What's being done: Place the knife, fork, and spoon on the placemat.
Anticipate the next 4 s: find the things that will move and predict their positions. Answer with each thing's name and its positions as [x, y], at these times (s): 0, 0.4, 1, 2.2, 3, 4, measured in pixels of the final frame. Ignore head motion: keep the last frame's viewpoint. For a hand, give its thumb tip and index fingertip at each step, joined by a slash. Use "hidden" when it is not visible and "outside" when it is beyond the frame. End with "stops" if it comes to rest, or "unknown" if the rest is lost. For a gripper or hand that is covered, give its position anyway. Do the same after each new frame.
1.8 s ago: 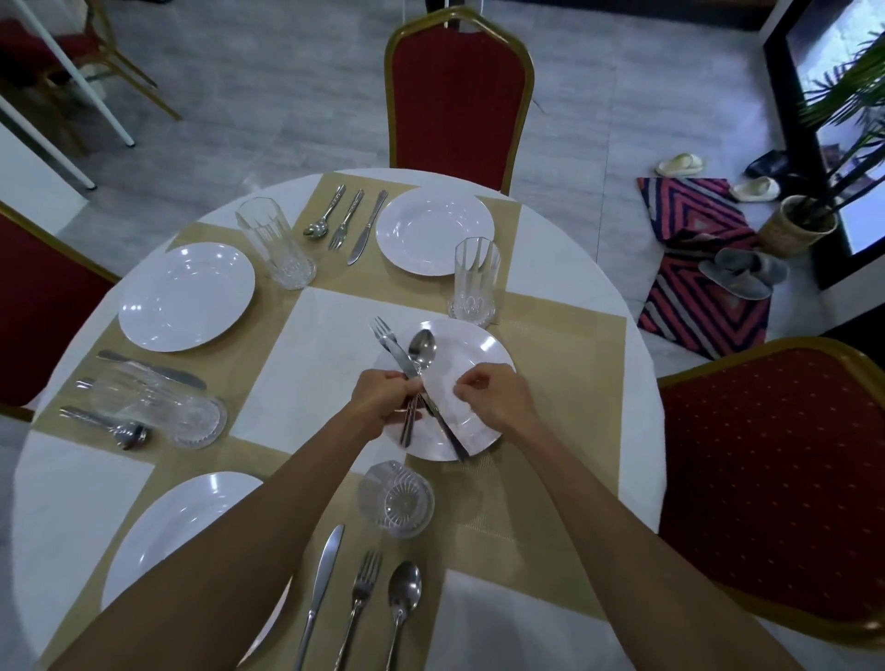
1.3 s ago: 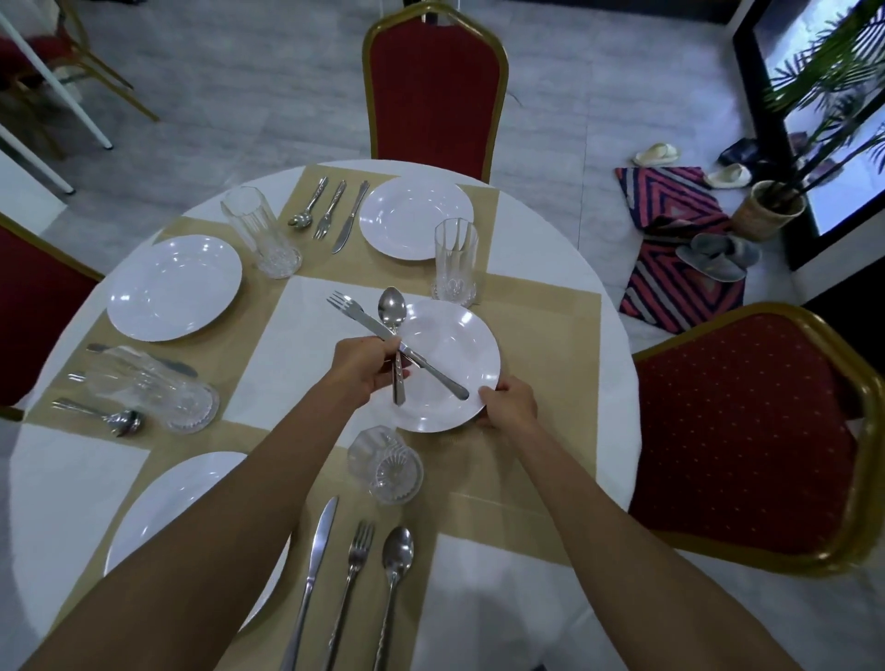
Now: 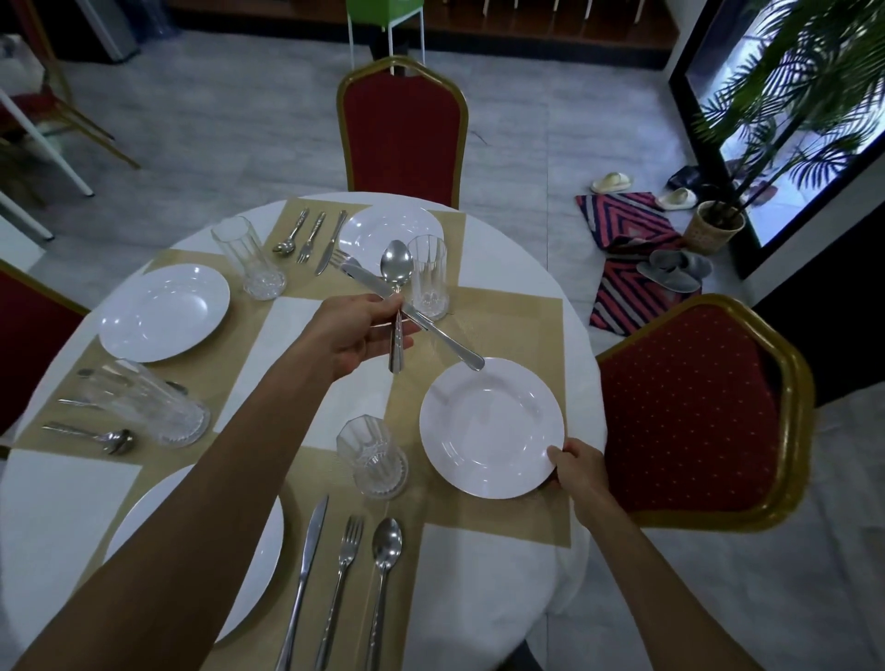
steel table knife: [409, 313] [448, 321] [493, 381] [495, 336] [487, 350] [506, 347]
steel fork: [390, 293] [417, 292] [464, 346] [445, 342] [454, 345] [479, 346]
steel spoon: [397, 300] [431, 307] [479, 368] [461, 353] [469, 356] [518, 316]
left hand: [402, 303]/[408, 310] [437, 308]/[443, 316] [488, 369]/[490, 376] [474, 356]/[469, 365] [478, 360]/[474, 368] [493, 350]/[493, 359]
right hand: [553, 453]/[549, 456] [568, 445]/[568, 438] [509, 412]/[521, 407] [527, 339]/[526, 351] [516, 355]/[516, 352] [521, 318]/[513, 321]

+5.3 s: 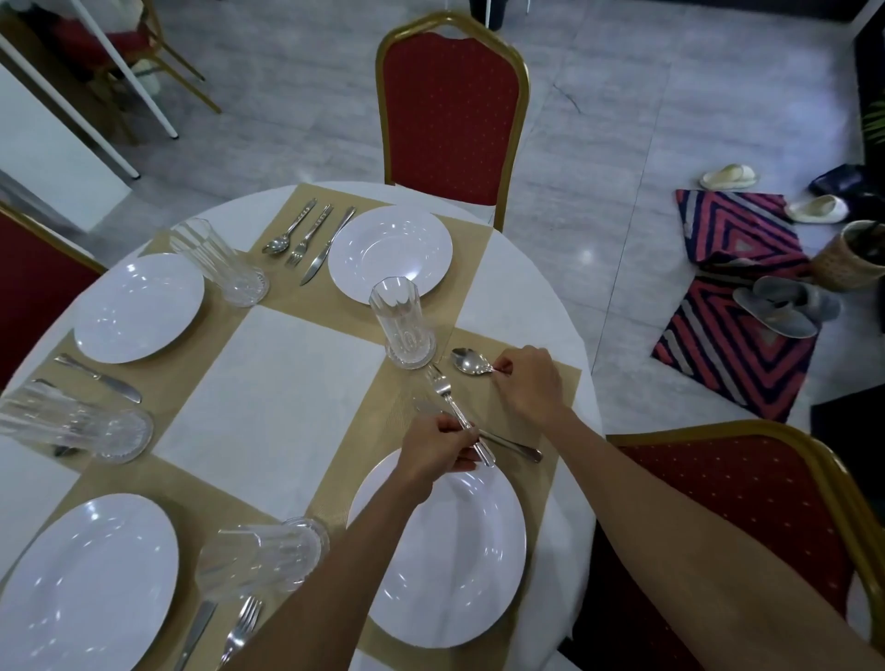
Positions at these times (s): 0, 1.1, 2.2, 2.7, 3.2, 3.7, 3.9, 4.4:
steel fork: [460, 416] [489, 405] [495, 393] stops
left hand: [475, 434]/[474, 438] [493, 423]/[500, 422] [508, 392]/[508, 390] [502, 399]/[502, 391] [489, 361]/[500, 352] [494, 358]/[498, 358] [495, 358]/[498, 357] [499, 382]/[505, 374]
right hand: [497, 373]/[494, 372] [513, 434]/[510, 420] [538, 410]/[535, 404] [541, 410]/[537, 407] [553, 382]/[547, 379] [553, 378]/[552, 377] [553, 380]/[553, 377] [550, 380]/[550, 371]

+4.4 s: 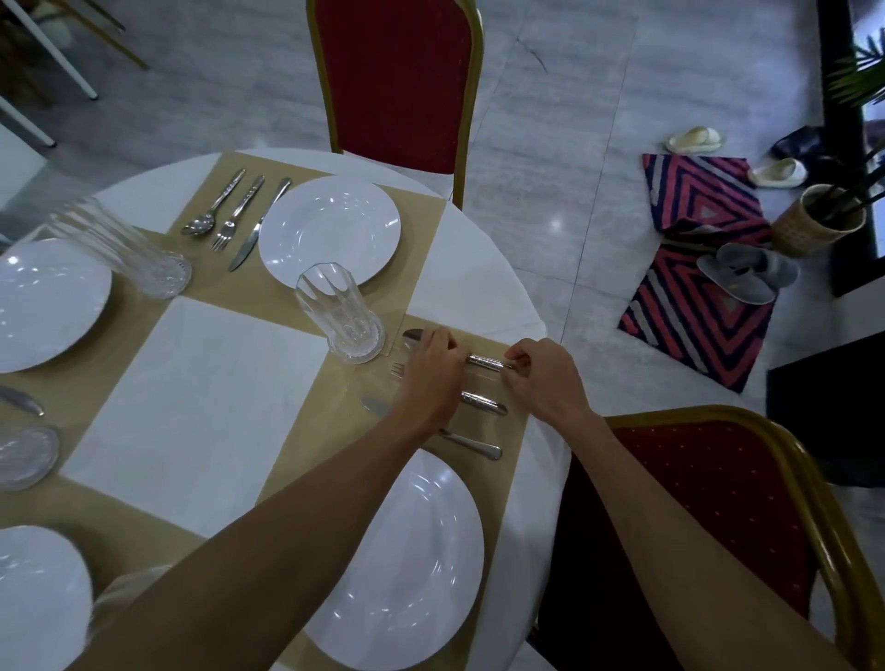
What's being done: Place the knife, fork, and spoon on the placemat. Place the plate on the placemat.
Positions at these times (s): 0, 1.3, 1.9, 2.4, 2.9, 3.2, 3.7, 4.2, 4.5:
white plate: [391, 558] [387, 547] [392, 533] stops
left hand: [451, 373]/[458, 365] [282, 600]/[287, 574] [295, 599]/[302, 562] [415, 480]/[393, 445] [448, 435]/[424, 434] [447, 432]/[423, 427] [449, 429]/[429, 422] [448, 426]/[433, 425] [448, 430]/[426, 423]
right hand: [507, 369]/[507, 358] [472, 537]/[477, 531] [478, 513]/[478, 509] [470, 456]/[468, 442] [470, 436]/[466, 436] [469, 436]/[469, 437] [472, 432]/[474, 435] [501, 444]/[501, 435] [484, 438]/[481, 434]

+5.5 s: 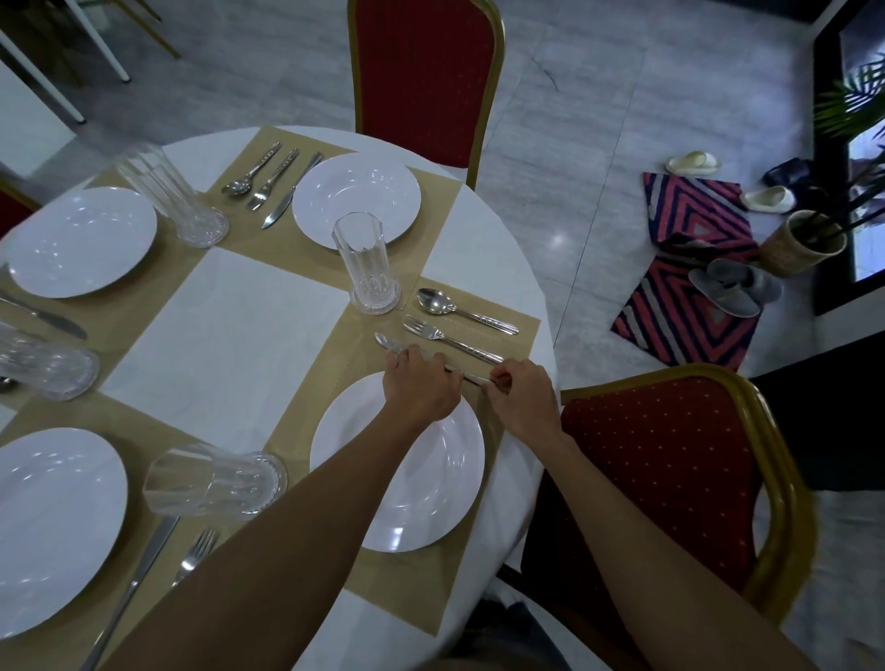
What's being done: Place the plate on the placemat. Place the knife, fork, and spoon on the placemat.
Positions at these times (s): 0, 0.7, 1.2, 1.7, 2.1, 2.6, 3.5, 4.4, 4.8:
steel spoon: [234, 568] [234, 568] [234, 568] [234, 568] [234, 568] [234, 568] [234, 568] [234, 568] [244, 584]
left hand: [454, 371]/[435, 366] [468, 356]/[454, 365] [468, 371]/[458, 382] [470, 356]/[459, 368] [466, 350]/[458, 360] [467, 343]/[459, 351] [331, 472]/[348, 431] [108, 660]/outside [132, 626]/[160, 605]
right hand: [489, 383]/[490, 376] [509, 363]/[507, 356] [504, 363]/[501, 359] [514, 329]/[510, 325] [506, 326]/[503, 322] [505, 327]/[503, 323] [379, 463]/[371, 454] [186, 660]/[189, 668] [187, 638]/[208, 639]

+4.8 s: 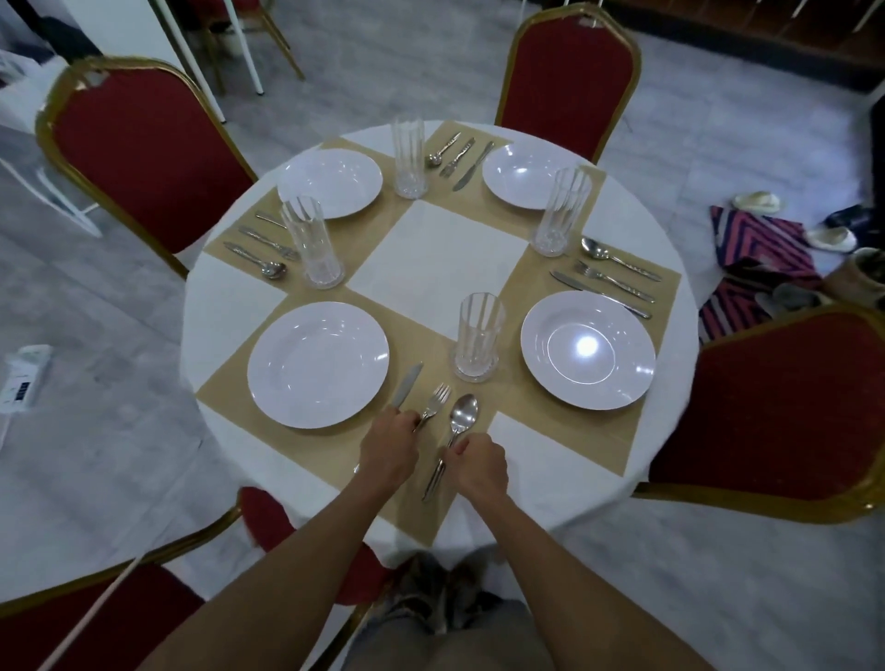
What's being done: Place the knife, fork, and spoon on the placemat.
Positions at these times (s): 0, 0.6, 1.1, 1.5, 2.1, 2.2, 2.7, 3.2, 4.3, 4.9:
left hand: [407, 433]/[419, 426] [413, 435]/[423, 435] [414, 436]/[416, 440] [415, 434]/[415, 438] [405, 425]/[402, 426] [386, 422]/[384, 428] [370, 432]/[372, 445] [350, 414]/[352, 415] [373, 434]/[378, 439] [362, 460]/[361, 457]
right hand: [443, 449]/[453, 456] [446, 457]/[447, 470] [449, 460]/[448, 474] [450, 455]/[449, 471] [456, 448]/[457, 459] [452, 447]/[452, 454] [407, 437]/[416, 442] [409, 434]/[418, 436] [414, 438]/[422, 436] [438, 470]/[445, 473]

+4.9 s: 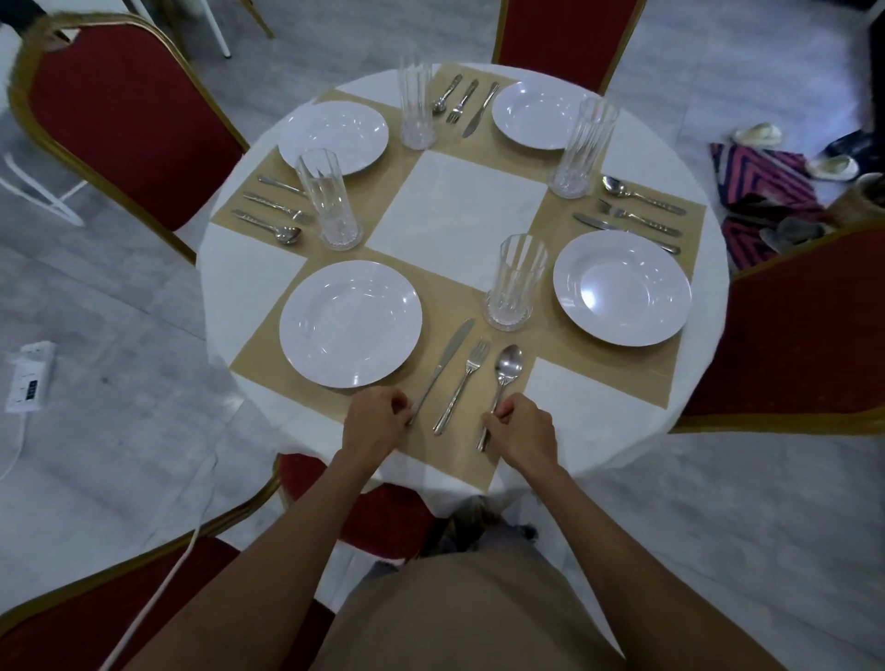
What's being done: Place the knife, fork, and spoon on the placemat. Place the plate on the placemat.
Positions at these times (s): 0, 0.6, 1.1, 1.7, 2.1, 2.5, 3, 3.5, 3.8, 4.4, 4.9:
left hand: [411, 414]/[410, 411] [406, 409]/[400, 399] [296, 375]/[299, 368] outside outside outside outside [65, 238]/[84, 245] [122, 167]/[139, 176] [210, 149]/[222, 159] [250, 182]/[251, 189]
right hand: [489, 416]/[496, 419] [500, 417]/[505, 425] [476, 465]/[483, 478] [291, 523]/[294, 537] [142, 561]/[137, 586] [101, 499]/[98, 505] [60, 399]/[48, 408] [144, 288]/[143, 292] [156, 221]/[160, 228] [235, 204]/[228, 212] [246, 209]/[246, 219]

